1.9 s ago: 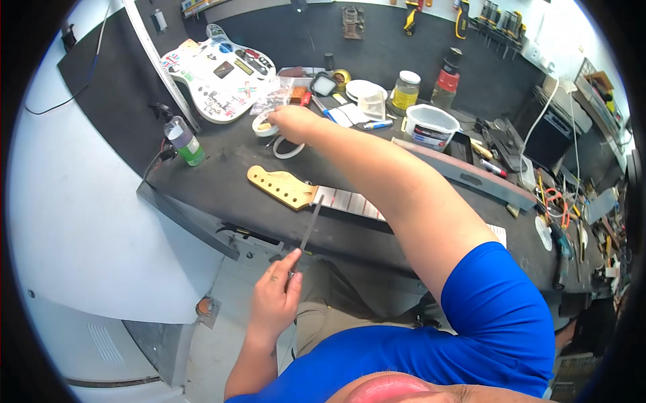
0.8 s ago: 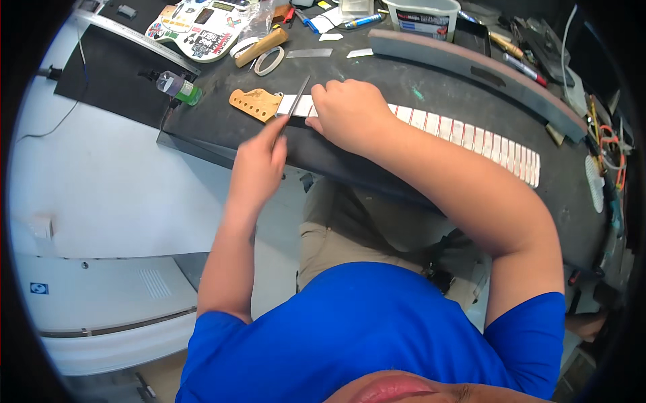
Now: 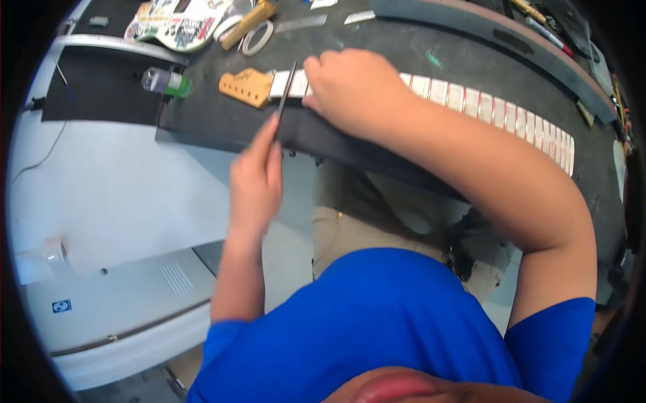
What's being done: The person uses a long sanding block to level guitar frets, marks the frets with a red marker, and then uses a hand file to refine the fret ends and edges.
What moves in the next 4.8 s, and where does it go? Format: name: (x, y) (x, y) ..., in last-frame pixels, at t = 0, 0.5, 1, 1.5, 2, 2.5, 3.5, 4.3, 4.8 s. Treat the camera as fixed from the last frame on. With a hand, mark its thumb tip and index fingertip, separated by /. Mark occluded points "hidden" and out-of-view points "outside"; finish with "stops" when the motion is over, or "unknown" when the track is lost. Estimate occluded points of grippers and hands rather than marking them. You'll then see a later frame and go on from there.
metal hand file: (285, 96) (295, 66) (290, 85) (281, 122) (287, 92) (298, 61) (270, 128) (284, 116) (277, 125)
left hand: (275, 141)/(276, 114) (278, 116)/(280, 89) (278, 139)/(279, 115) (274, 164)/(275, 137) (277, 139)/(279, 110) (280, 112)/(283, 85) (265, 170)/(264, 142) (271, 170)/(274, 138) (276, 165)/(275, 133)

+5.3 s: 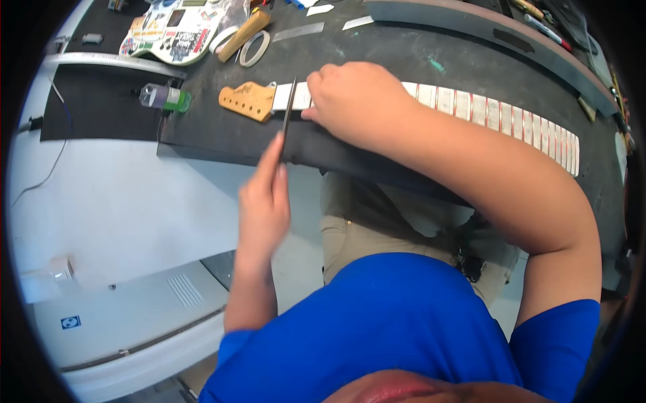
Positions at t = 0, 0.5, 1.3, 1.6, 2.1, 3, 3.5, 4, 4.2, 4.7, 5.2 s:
metal hand file: (288, 113) (298, 80) (292, 91) (284, 135) (290, 99) (299, 75) (298, 91) (287, 128) (300, 78) (301, 71) (300, 81)
left hand: (281, 157)/(280, 127) (285, 137)/(285, 109) (283, 142)/(285, 113) (280, 181)/(280, 153) (283, 150)/(283, 117) (282, 131)/(285, 101) (283, 147)/(285, 117) (280, 168)/(280, 138) (288, 127)/(291, 98) stops

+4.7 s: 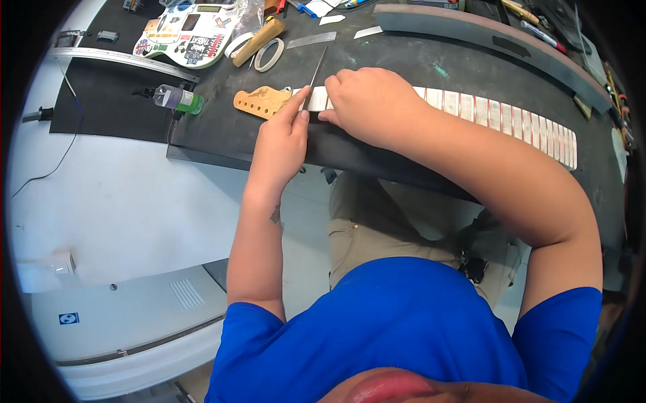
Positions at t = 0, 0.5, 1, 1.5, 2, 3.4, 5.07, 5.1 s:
metal hand file: (315, 77) (313, 85) (308, 115) (302, 144) (306, 142) (306, 140) (314, 89) (312, 94)
guitar neck with taped fretboard: (419, 97) (420, 98) (421, 100) (417, 101) (415, 99) (415, 100) (409, 100) (406, 100)
left hand: (301, 128)/(304, 102) (300, 132)/(302, 105) (295, 168)/(296, 139) (290, 193)/(290, 166) (302, 179)/(299, 149) (304, 181)/(300, 152) (308, 142)/(308, 117) (309, 143)/(308, 118)

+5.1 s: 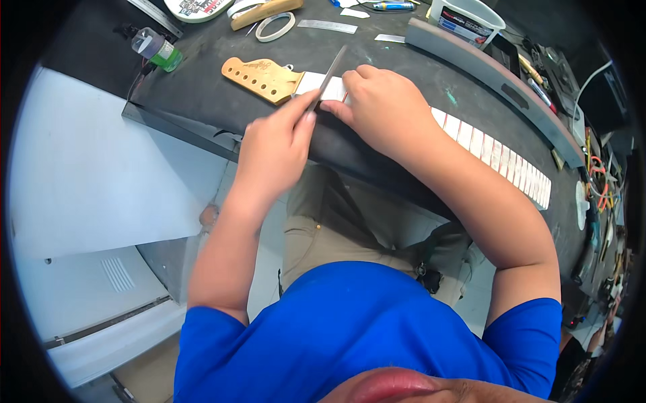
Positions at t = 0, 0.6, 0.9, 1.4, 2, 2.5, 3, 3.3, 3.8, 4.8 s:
metal hand file: (327, 79) (309, 130) (332, 82) (311, 117) (326, 91) (333, 77) (333, 75) (313, 116) (331, 84) (333, 78)
left hand: (308, 131)/(313, 103) (292, 175)/(298, 144) (309, 135)/(312, 107) (299, 157)/(303, 130) (305, 139)/(311, 109) (312, 120)/(319, 90) (310, 121)/(317, 92) (298, 165)/(305, 133) (305, 139)/(315, 106) (308, 133)/(315, 103)

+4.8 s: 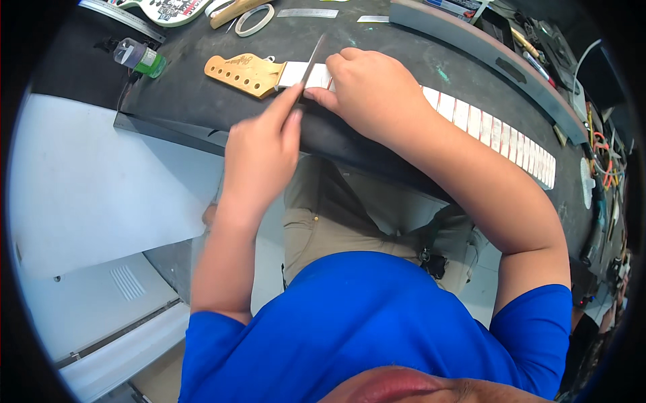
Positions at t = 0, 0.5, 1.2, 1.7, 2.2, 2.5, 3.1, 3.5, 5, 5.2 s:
metal hand file: (310, 66) (298, 97) (310, 60) (311, 65) (304, 83) (280, 137) (313, 63) (309, 57) (288, 120) (289, 102)
guitar neck with taped fretboard: (409, 96) (409, 96) (409, 95) (411, 96) (410, 97) (412, 96) (414, 94) (410, 96) (395, 96) (395, 96)
left hand: (290, 127)/(295, 94) (280, 150)/(286, 116) (294, 106)/(299, 75) (288, 126)/(296, 91) (286, 152)/(291, 117) (269, 201)/(268, 168) (295, 117)/(300, 86) (297, 107)/(302, 79) (268, 183)/(269, 146) (277, 162)/(279, 127)

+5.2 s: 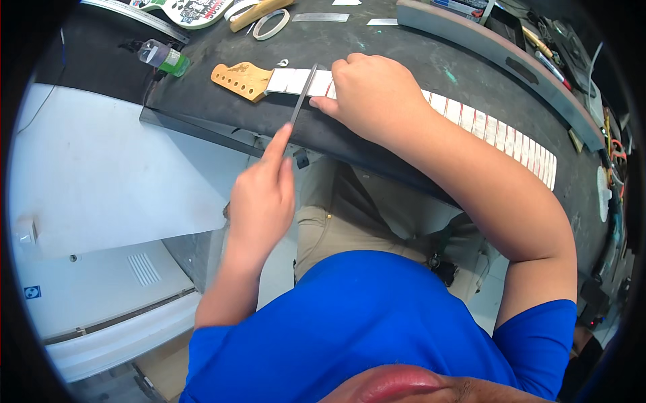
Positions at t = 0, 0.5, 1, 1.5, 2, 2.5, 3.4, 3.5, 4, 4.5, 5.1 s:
metal hand file: (300, 102) (309, 78) (317, 57) (315, 62) (310, 74) (297, 105) (312, 75) (288, 129) (294, 115) (303, 95) (314, 66)
left hand: (287, 158)/(290, 125) (296, 136)/(297, 102) (296, 109)/(298, 79) (288, 120)/(293, 88) (287, 140)/(292, 108) (282, 168)/(283, 134) (287, 131)/(294, 100) (278, 176)/(282, 146) (284, 168)/(284, 135) (285, 150)/(288, 118) (287, 126)/(293, 94)

